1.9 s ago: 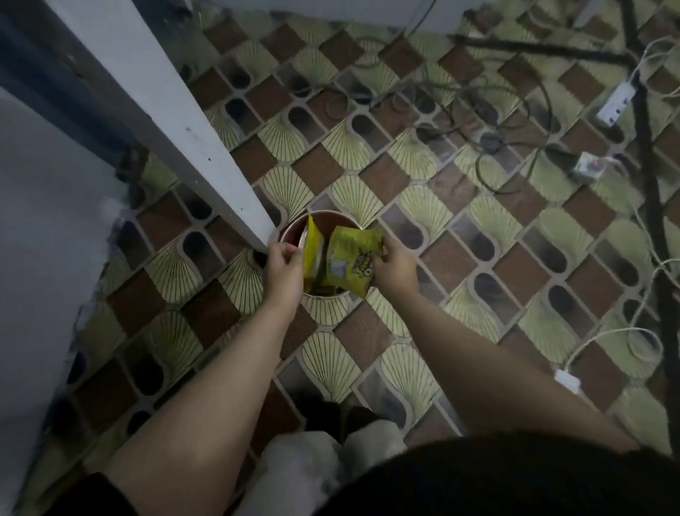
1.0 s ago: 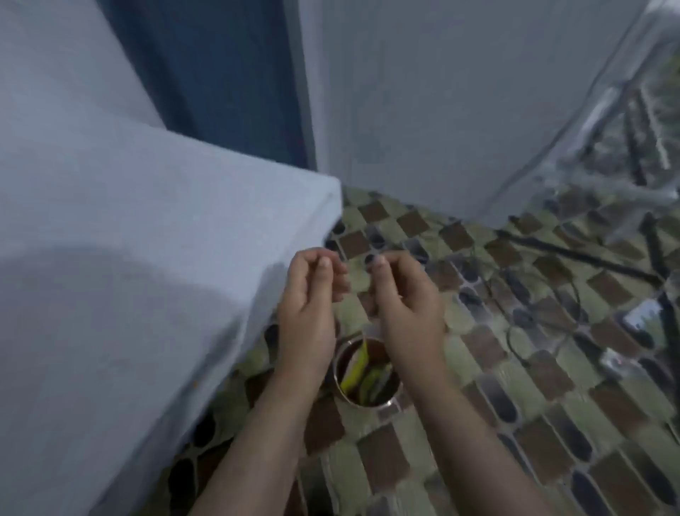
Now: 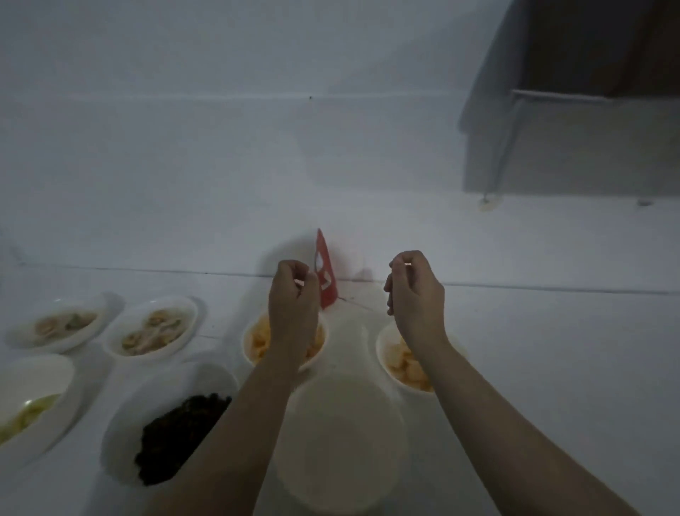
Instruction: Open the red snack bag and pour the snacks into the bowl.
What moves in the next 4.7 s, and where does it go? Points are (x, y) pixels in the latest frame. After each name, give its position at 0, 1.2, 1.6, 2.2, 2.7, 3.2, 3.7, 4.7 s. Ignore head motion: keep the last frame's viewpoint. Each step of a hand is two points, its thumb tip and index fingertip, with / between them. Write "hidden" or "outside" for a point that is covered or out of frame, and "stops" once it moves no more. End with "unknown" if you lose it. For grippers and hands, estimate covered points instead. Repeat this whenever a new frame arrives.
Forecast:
red Nips snack bag: (325, 271) (400, 283) (544, 445) (570, 506) (564, 507) (568, 507) (553, 472) (549, 470)
left hand: (307, 273)/(310, 272) (395, 244)/(395, 263) (554, 405)/(562, 434) (599, 425)/(608, 463) (588, 427)/(602, 457) (585, 430)/(595, 457) (586, 416)/(586, 440) (552, 424)/(565, 459)
right hand: (400, 262)/(392, 268) (438, 263)/(428, 273) (583, 422)/(568, 441) (607, 417)/(575, 440) (603, 427)/(593, 457) (608, 446)/(611, 474) (599, 429)/(613, 455) (580, 423)/(592, 452)

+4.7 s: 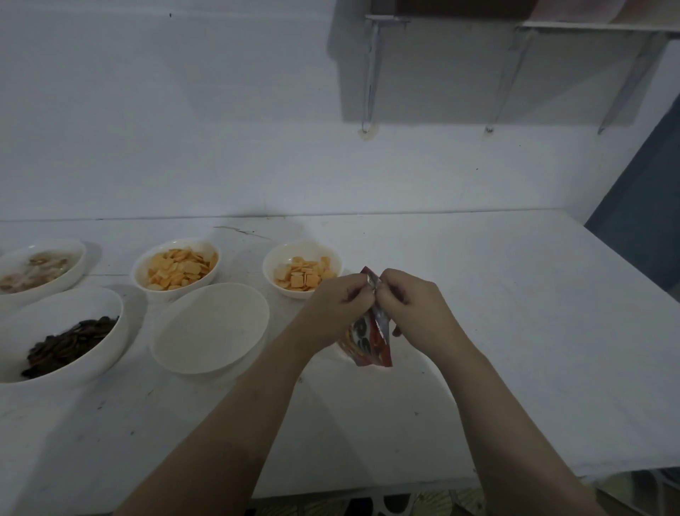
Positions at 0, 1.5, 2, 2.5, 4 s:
red Nips snack bag: (369, 325) (359, 277) (173, 239) (121, 266) (154, 286)
left hand: (365, 290)/(361, 306) (324, 259)/(330, 287) (156, 233)/(183, 240) (80, 215)/(118, 241) (96, 222)/(112, 242)
right hand: (380, 284)/(388, 303) (398, 260)/(395, 279) (160, 209)/(181, 240) (121, 237)/(129, 232) (214, 278)/(213, 279)

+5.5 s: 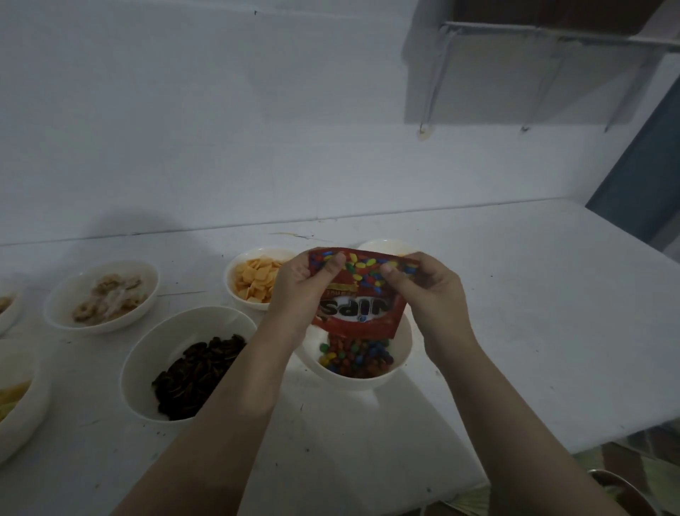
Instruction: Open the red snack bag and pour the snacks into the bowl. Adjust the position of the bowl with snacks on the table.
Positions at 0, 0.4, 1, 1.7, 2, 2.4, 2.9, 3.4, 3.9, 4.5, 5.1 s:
red Nips snack bag: (358, 293) (369, 266) (357, 276) (369, 245) (521, 250) outside outside outside outside hidden hidden
left hand: (344, 251)/(345, 256) (349, 282)/(349, 272) (337, 232)/(340, 233) (312, 228)/(319, 228) (452, 235)/(456, 239) outside outside (643, 480)/(648, 488) outside outside (68, 335)/(78, 316)
right hand: (384, 266)/(384, 266) (401, 234)/(396, 235) (376, 249)/(375, 246) (413, 269)/(409, 265) (567, 290)/(559, 281) outside outside outside outside outside (177, 294)/(172, 308)

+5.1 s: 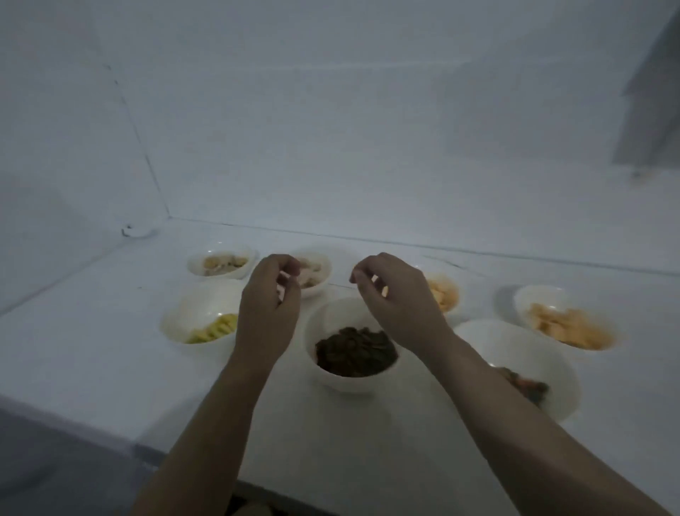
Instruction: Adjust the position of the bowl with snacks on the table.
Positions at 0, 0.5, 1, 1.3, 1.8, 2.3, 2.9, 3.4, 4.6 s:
small white bowl of wrapped biscuits: (223, 262) (209, 254) (272, 238) (297, 237) (299, 242) stops
small white bowl of wrapped biscuits: (307, 272) (297, 267) (348, 250) (364, 248) stops
small white bowl of orange chips: (437, 293) (437, 293) (437, 293) (437, 293) (437, 293) (414, 288) (429, 259) stops
small white bowl of square crackers: (566, 319) (566, 319) (566, 319) (566, 319) (566, 319) (565, 318) (527, 280) (511, 267) (506, 269)
large white bowl of dark snacks: (354, 345) (354, 345) (354, 345) (354, 345) (354, 345) (354, 345) (354, 345) (354, 345) (384, 288)
large white bowl for colorful candies: (517, 375) (517, 375) (517, 375) (517, 375) (517, 375) (517, 375) (517, 375) (517, 375) (487, 308)
left hand: (290, 281)/(300, 269) (242, 269)/(239, 263) (274, 254)/(286, 251) (295, 253)/(308, 250) (355, 248)/(363, 244) (456, 302)/(446, 297) (443, 276)/(450, 276) (449, 274)/(451, 267) (410, 315)/(411, 319)
right hand: (362, 272)/(354, 282) (285, 292)/(284, 284) (338, 264)/(331, 260) (354, 262)/(349, 257) (381, 270)/(380, 272) (523, 307)/(526, 307) (516, 290)/(501, 287) (498, 277)/(489, 272) (472, 334)/(456, 310)

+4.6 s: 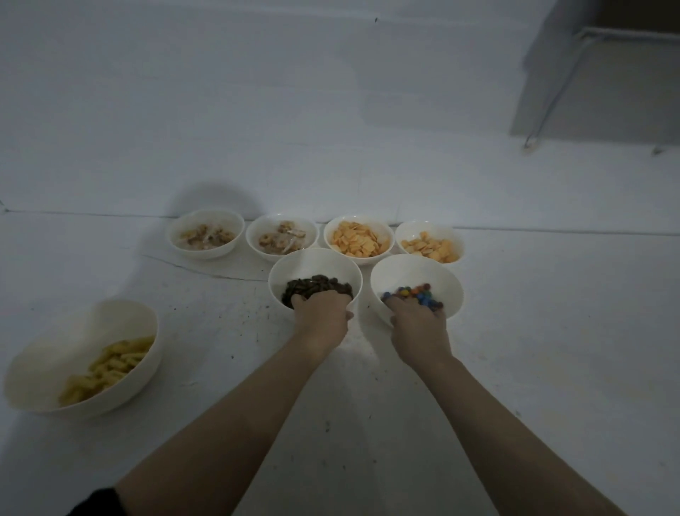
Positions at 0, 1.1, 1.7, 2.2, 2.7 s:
large white bowl of yellow snacks: (85, 359) (99, 352) (233, 279) (257, 276) (251, 278)
left hand: (345, 309)/(346, 312) (169, 361)/(141, 348) (210, 301)/(227, 294) (237, 295)/(254, 288) (233, 301)/(245, 293)
right hand: (406, 320)/(388, 297) (263, 325)/(254, 312) (272, 298)/(283, 279) (286, 297)/(286, 287) (286, 297)/(286, 281)

